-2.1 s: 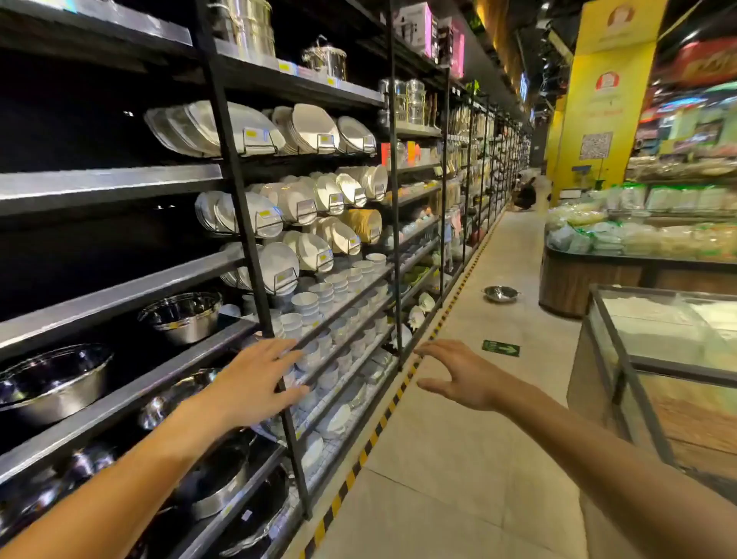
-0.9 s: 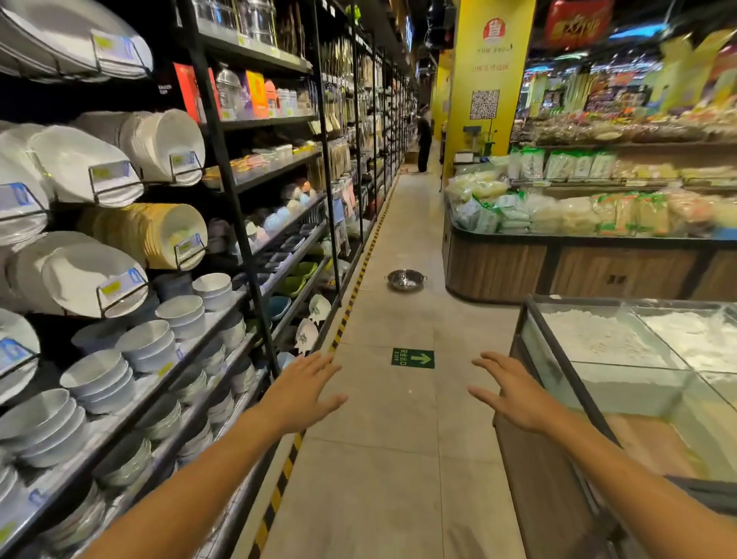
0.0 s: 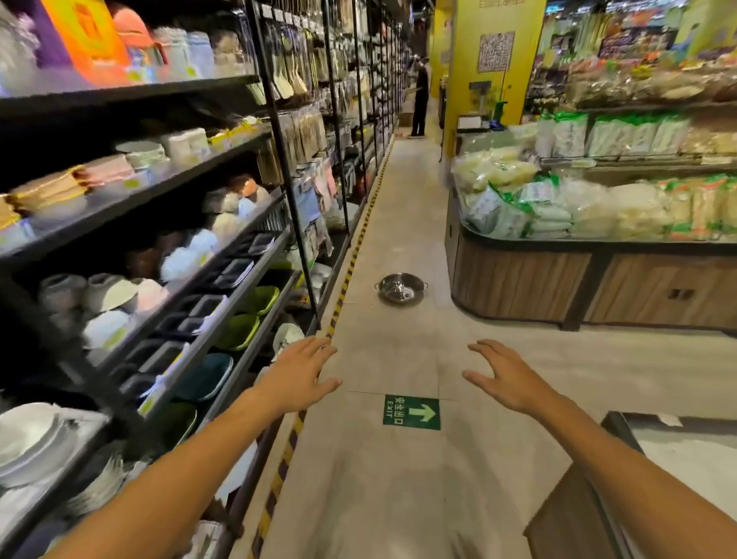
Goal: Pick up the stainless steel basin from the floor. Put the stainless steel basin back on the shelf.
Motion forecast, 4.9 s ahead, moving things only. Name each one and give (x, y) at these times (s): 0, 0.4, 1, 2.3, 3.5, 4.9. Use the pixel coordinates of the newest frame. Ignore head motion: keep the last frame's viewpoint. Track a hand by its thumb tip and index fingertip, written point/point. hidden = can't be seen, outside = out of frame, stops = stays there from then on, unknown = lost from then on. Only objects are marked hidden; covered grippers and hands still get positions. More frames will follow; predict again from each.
stainless steel divided basin with handles: (401, 288) (401, 288) (401, 288) (401, 288) (395, 262) (362, 156)
left hand: (343, 371)/(337, 339) (360, 286)/(353, 273) (371, 236)/(367, 232) (386, 228)/(380, 234) (379, 262)/(369, 257) (347, 159)/(330, 150)
right hand: (463, 367)/(470, 342) (430, 290)/(437, 275) (417, 227)/(426, 231) (422, 232)/(425, 232) (413, 260)/(419, 255) (378, 150)/(375, 143)

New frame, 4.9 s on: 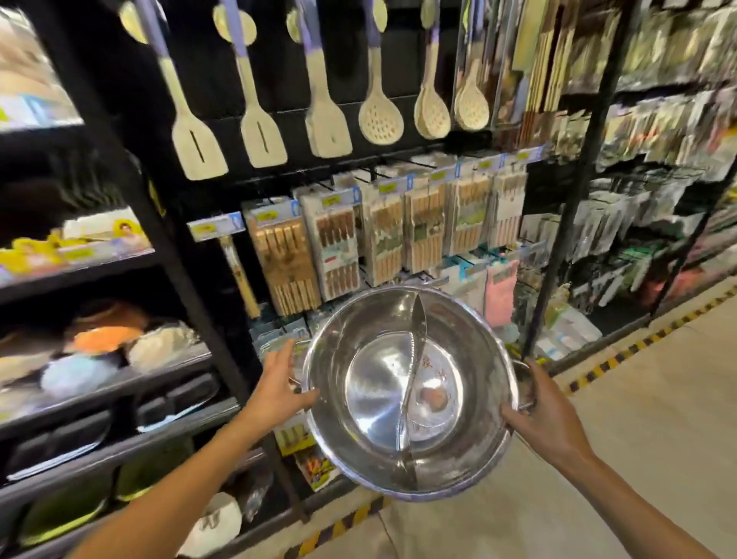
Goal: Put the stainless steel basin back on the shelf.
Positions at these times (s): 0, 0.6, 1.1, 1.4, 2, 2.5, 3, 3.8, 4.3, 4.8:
stainless steel divided basin with handles: (410, 392) outside hidden hidden hidden hidden hidden hidden hidden hidden
left hand: (322, 392)/(299, 337) outside unknown
right hand: (495, 402)/(519, 360) (131, 534)/(156, 454) outside unknown

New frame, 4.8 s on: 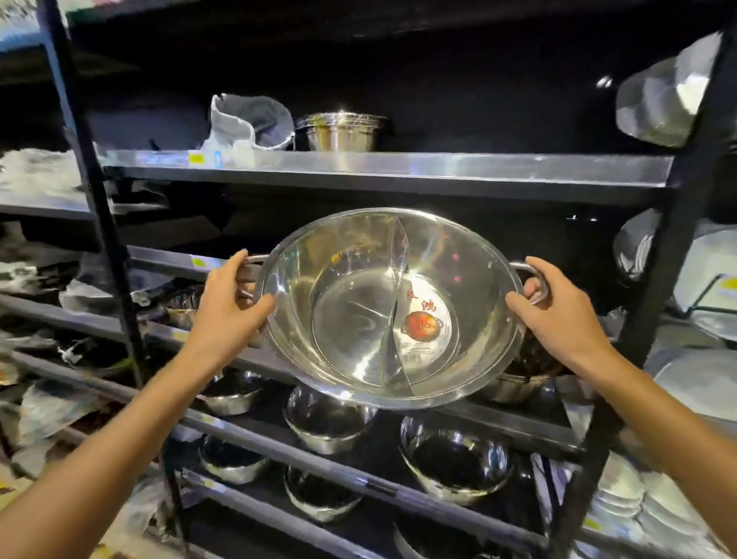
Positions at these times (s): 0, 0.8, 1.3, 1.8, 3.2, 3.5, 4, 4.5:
stainless steel divided basin with handles: (391, 307) (387, 254) (410, 246) (425, 244) (417, 256) stops
left hand: (269, 296)/(244, 252) (302, 238)/(289, 215) (337, 231)/(316, 213) (356, 229)/(342, 218) (375, 263)/(373, 235) (375, 260)/(373, 235) (380, 276)/(385, 245) (382, 280)/(393, 252)
right hand: (508, 295)/(528, 257) (484, 247)/(506, 222) (494, 238)/(518, 226) (503, 235)/(523, 231) (453, 274)/(488, 253) (452, 269)/(488, 257) (457, 273)/(474, 260) (469, 262)/(489, 268)

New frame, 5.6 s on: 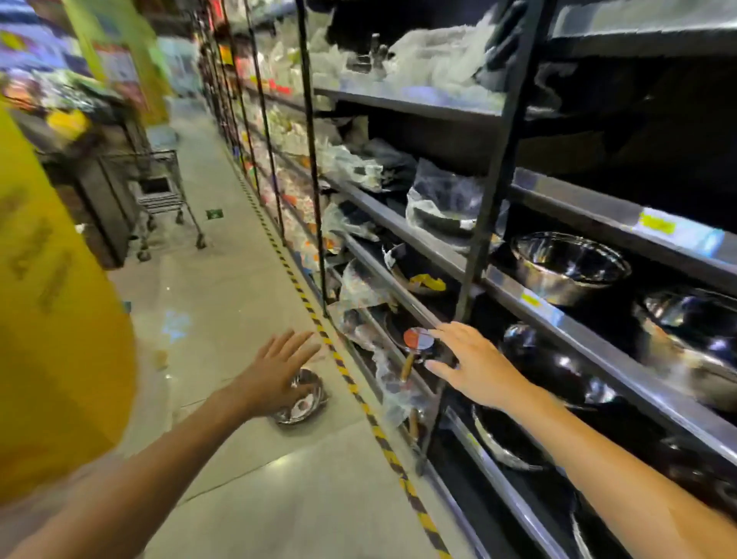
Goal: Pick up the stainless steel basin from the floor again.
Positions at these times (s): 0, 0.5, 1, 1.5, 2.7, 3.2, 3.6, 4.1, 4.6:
stainless steel divided basin with handles: (298, 399) (298, 399) (298, 399) (298, 399) (281, 348) (245, 258) (238, 245) (267, 254) (321, 279)
left hand: (315, 389)/(318, 348) (256, 350)/(248, 329) (242, 327)/(237, 316) (251, 344)/(249, 339) (253, 342)/(242, 332) (209, 249)/(194, 243) (195, 247)/(179, 227) (218, 250)/(211, 227) (270, 261)/(274, 223)
right hand: (425, 360)/(429, 329) (352, 317)/(354, 307) (316, 311)/(322, 306) (313, 348)/(323, 345) (308, 349)/(316, 340) (279, 257)/(290, 247) (275, 239)/(286, 228) (312, 254)/(324, 239) (359, 290)/(406, 277)

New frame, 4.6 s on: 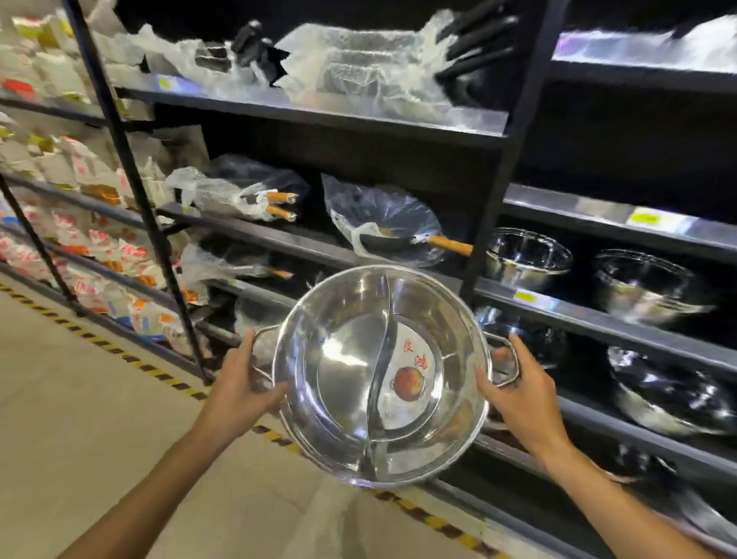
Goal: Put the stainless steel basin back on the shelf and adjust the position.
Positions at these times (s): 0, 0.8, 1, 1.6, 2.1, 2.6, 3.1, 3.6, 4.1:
stainless steel divided basin with handles: (381, 375) outside outside outside (725, 183) (705, 175) (674, 185) (677, 193) (690, 190)
left hand: (292, 385)/(261, 325) (675, 345)/(638, 267) (709, 308)/(667, 237) (671, 166)/(639, 128) (664, 142)/(630, 111) (653, 138)/(619, 115) (623, 159)/(590, 141) (648, 167)/(606, 141) (699, 185)/(648, 157)
right hand: (472, 372)/(506, 332) outside outside outside outside outside outside outside outside

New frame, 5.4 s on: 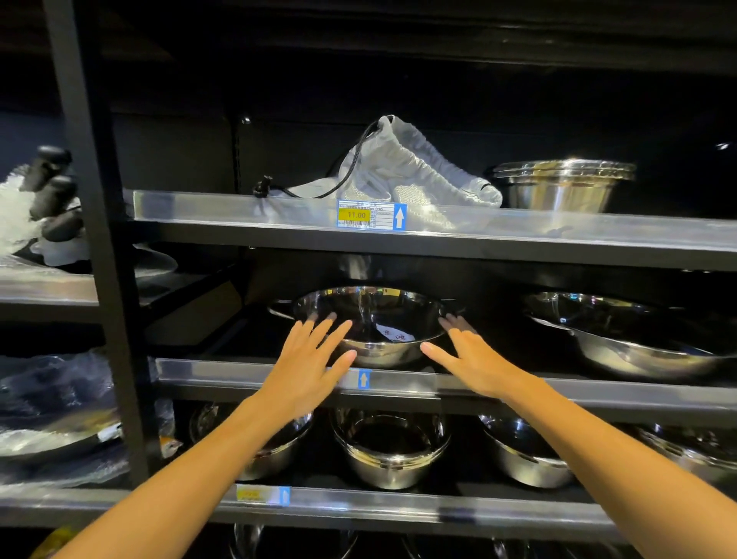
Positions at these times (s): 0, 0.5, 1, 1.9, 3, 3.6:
stainless steel divided basin with handles: (631, 335) (631, 335) (631, 335) (631, 335) (605, 336) (603, 335)
left hand: (349, 355)/(347, 320) (326, 346)/(321, 314) (343, 349)/(338, 311) (642, 360)/(619, 332) (617, 348)/(591, 334) (616, 342)/(587, 322)
right hand: (424, 347)/(441, 318) (410, 361)/(418, 324) (450, 361)/(453, 319) outside/(728, 337) (726, 341)/(688, 321) (713, 338)/(676, 327)

